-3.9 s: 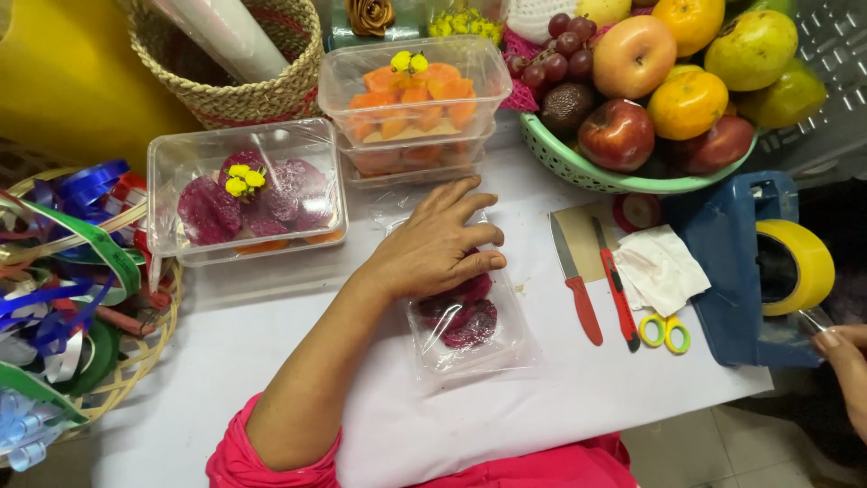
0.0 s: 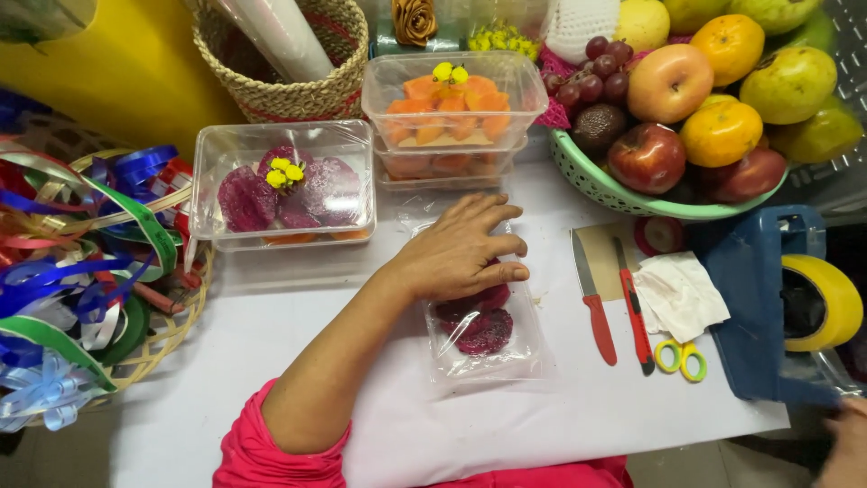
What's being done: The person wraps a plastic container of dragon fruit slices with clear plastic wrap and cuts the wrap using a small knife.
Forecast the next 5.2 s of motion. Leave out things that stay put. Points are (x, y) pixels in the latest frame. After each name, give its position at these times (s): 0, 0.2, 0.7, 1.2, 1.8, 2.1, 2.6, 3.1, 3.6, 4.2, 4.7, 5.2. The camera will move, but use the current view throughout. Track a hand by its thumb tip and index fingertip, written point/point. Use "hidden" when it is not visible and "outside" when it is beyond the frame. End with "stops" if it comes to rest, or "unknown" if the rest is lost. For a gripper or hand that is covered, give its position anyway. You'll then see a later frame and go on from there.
strip of clear adhesive tape: hidden hidden (560, 254) (536, 263) (524, 262) (523, 261) (524, 258) (525, 256) (523, 255) (524, 254) hidden hidden
left hand: (529, 275)/(518, 260) (529, 270)/(519, 259) (527, 270)/(519, 256) (528, 272)/(520, 256) (529, 272)/(521, 254) (528, 269)/(523, 253) (525, 263)/(528, 253) (518, 240)/(526, 224) (502, 226)/(522, 224) (524, 248)/(532, 239) (542, 276)/(524, 271) (537, 281)/(520, 274)
right hand: (827, 397)/(832, 394) (646, 322)/(646, 312) (547, 270)/(555, 235) (529, 276)/(540, 254) (519, 278)/(525, 251) (517, 277)/(522, 247) (530, 276)/(523, 242) (533, 273)/(522, 239) (530, 274)/(521, 242) (531, 273)/(522, 241) (532, 272)/(523, 234) (542, 264)/(535, 237)

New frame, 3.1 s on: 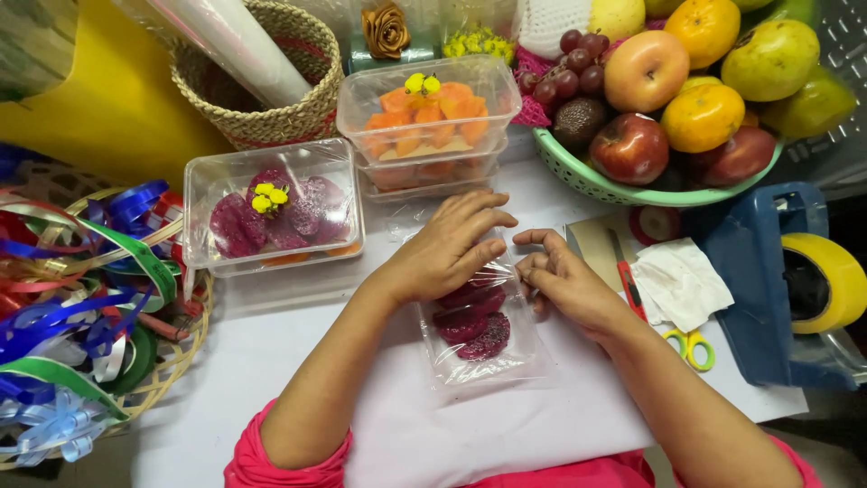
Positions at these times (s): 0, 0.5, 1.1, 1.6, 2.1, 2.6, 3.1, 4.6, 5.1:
left hand: (503, 246)/(512, 229) (484, 235)/(507, 229) (508, 255)/(517, 244) (530, 281)/(515, 275) (526, 285)/(511, 278) (528, 282)/(513, 274) (528, 276)/(520, 266) (487, 214)/(510, 198) (394, 311)/(385, 258)
right hand: (527, 274)/(515, 241) (525, 276)/(514, 244) (526, 275)/(514, 243) (527, 274)/(515, 236) (535, 265)/(528, 237) (542, 280)/(532, 250) (533, 278)/(523, 251) (515, 281)/(513, 253) (543, 273)/(532, 248)

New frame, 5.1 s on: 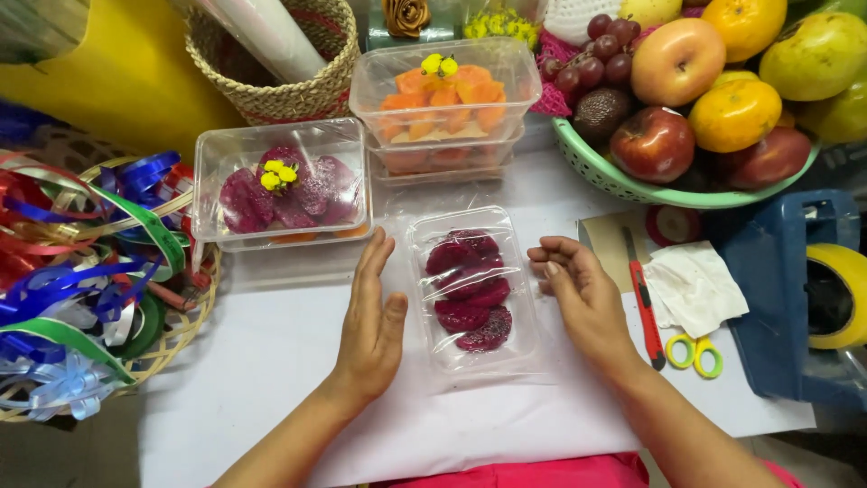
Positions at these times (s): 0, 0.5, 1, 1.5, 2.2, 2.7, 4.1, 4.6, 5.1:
clear plastic-wrapped container of dragon fruit slices: (470, 287) (465, 292) (470, 305) stops
left hand: (396, 296)/(391, 242) (403, 299)/(392, 241) (409, 315)/(396, 252) (404, 247)/(407, 207) (401, 239)/(416, 219) (413, 244)/(428, 229) (398, 249)/(395, 217) (431, 362)/(410, 302) (442, 389)/(422, 380)
right hand: (551, 267)/(542, 241) (539, 289)/(539, 250) (543, 299)/(545, 260) (525, 230)/(513, 207) (518, 237)/(507, 215) (515, 240)/(511, 208) (559, 239)/(551, 212) (537, 359)/(549, 300) (538, 385)/(545, 381)

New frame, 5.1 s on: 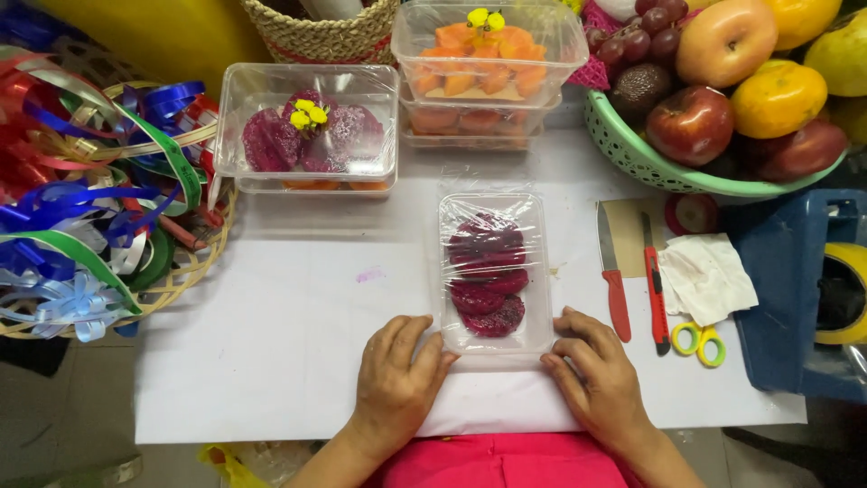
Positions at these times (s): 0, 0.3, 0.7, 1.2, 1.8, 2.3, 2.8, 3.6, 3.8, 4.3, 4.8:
left hand: (455, 349)/(436, 338) (436, 340)/(430, 355) (459, 367)/(438, 349) (445, 353)/(441, 358) (442, 354)/(439, 361) (450, 362)/(439, 365) (458, 356)/(420, 295) (458, 302)/(434, 242) (452, 290)/(423, 236) (466, 248)/(446, 202) (493, 263)/(474, 198)
right hand: (548, 356)/(555, 352) (545, 354)/(552, 347) (538, 362)/(555, 351) (510, 250)/(504, 232) (453, 233)/(435, 201) (453, 241)/(440, 191) (549, 227)/(537, 196) (533, 320)/(551, 257) (553, 293)/(563, 236) (561, 314)/(574, 258) (592, 311)/(595, 271)

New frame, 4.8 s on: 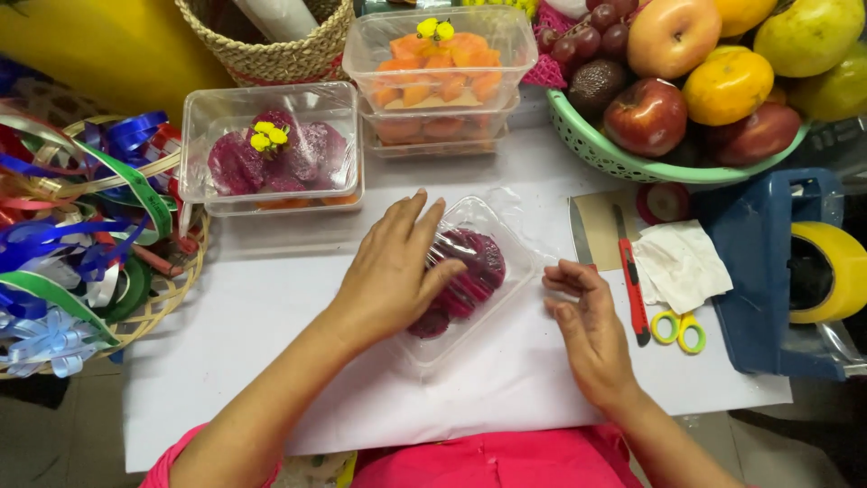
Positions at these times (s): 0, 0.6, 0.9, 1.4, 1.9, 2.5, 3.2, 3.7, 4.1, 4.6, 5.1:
clear plastic-wrapped container of dragon fruit slices: (451, 282) (449, 273) (435, 284) (432, 303) (422, 305) stops
red and black utility knife: (631, 277) (631, 277) (631, 277) (630, 271) (626, 268) (633, 278) (543, 284) (537, 283) (532, 278) (521, 269) (542, 305)
left hand: (461, 266)/(439, 203) (475, 340)/(474, 224) (454, 352)/(450, 238) (474, 242)/(479, 224) (490, 243)/(507, 222) (505, 218)/(510, 221) (515, 241)/(512, 237) (519, 242)/(518, 237) stops
right hand: (562, 307)/(564, 266) (551, 271)/(538, 243) (574, 271)/(563, 246) (639, 293)/(645, 286) (636, 301)/(642, 275) (652, 313)/(656, 298) (578, 324)/(558, 289) (571, 319)/(551, 285) (570, 313)/(547, 277) (562, 312)/(536, 267) (585, 354)/(559, 307)

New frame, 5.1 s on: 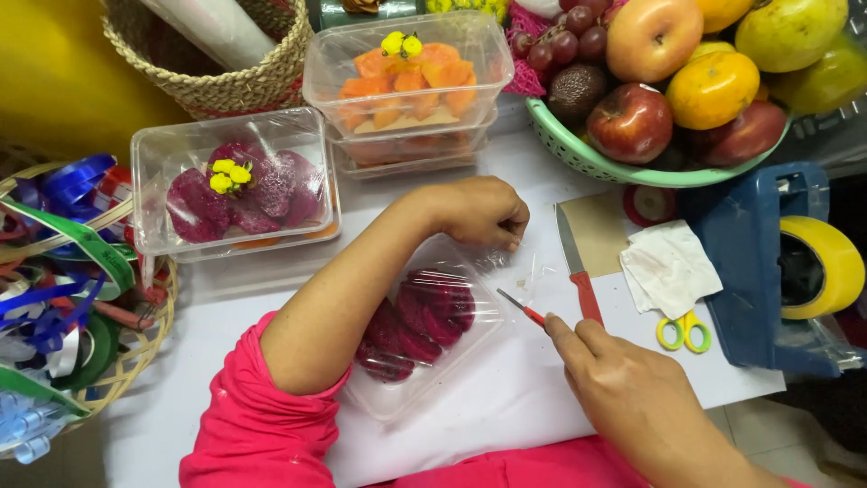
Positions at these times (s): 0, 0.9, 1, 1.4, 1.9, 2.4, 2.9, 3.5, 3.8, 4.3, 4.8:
red and black utility knife: (538, 320) (589, 269) (568, 289) (567, 290) (616, 274) (536, 275) (501, 268) (491, 258) stops
left hand: (509, 247)/(506, 243) (508, 250)/(502, 242) (509, 246)/(504, 239) (511, 248)/(512, 239) (488, 229)/(488, 219) (487, 221)/(485, 222) (497, 220)/(493, 220) stops
right hand: (585, 367)/(555, 322) (607, 293)/(600, 280) (589, 312)/(578, 290) (587, 313)/(579, 281) (641, 297)/(634, 277) (559, 310)/(559, 296) (520, 293)/(520, 285) (506, 277)/(510, 272) (508, 282)/(514, 275) (519, 286)/(522, 286) (515, 284)/(522, 285)

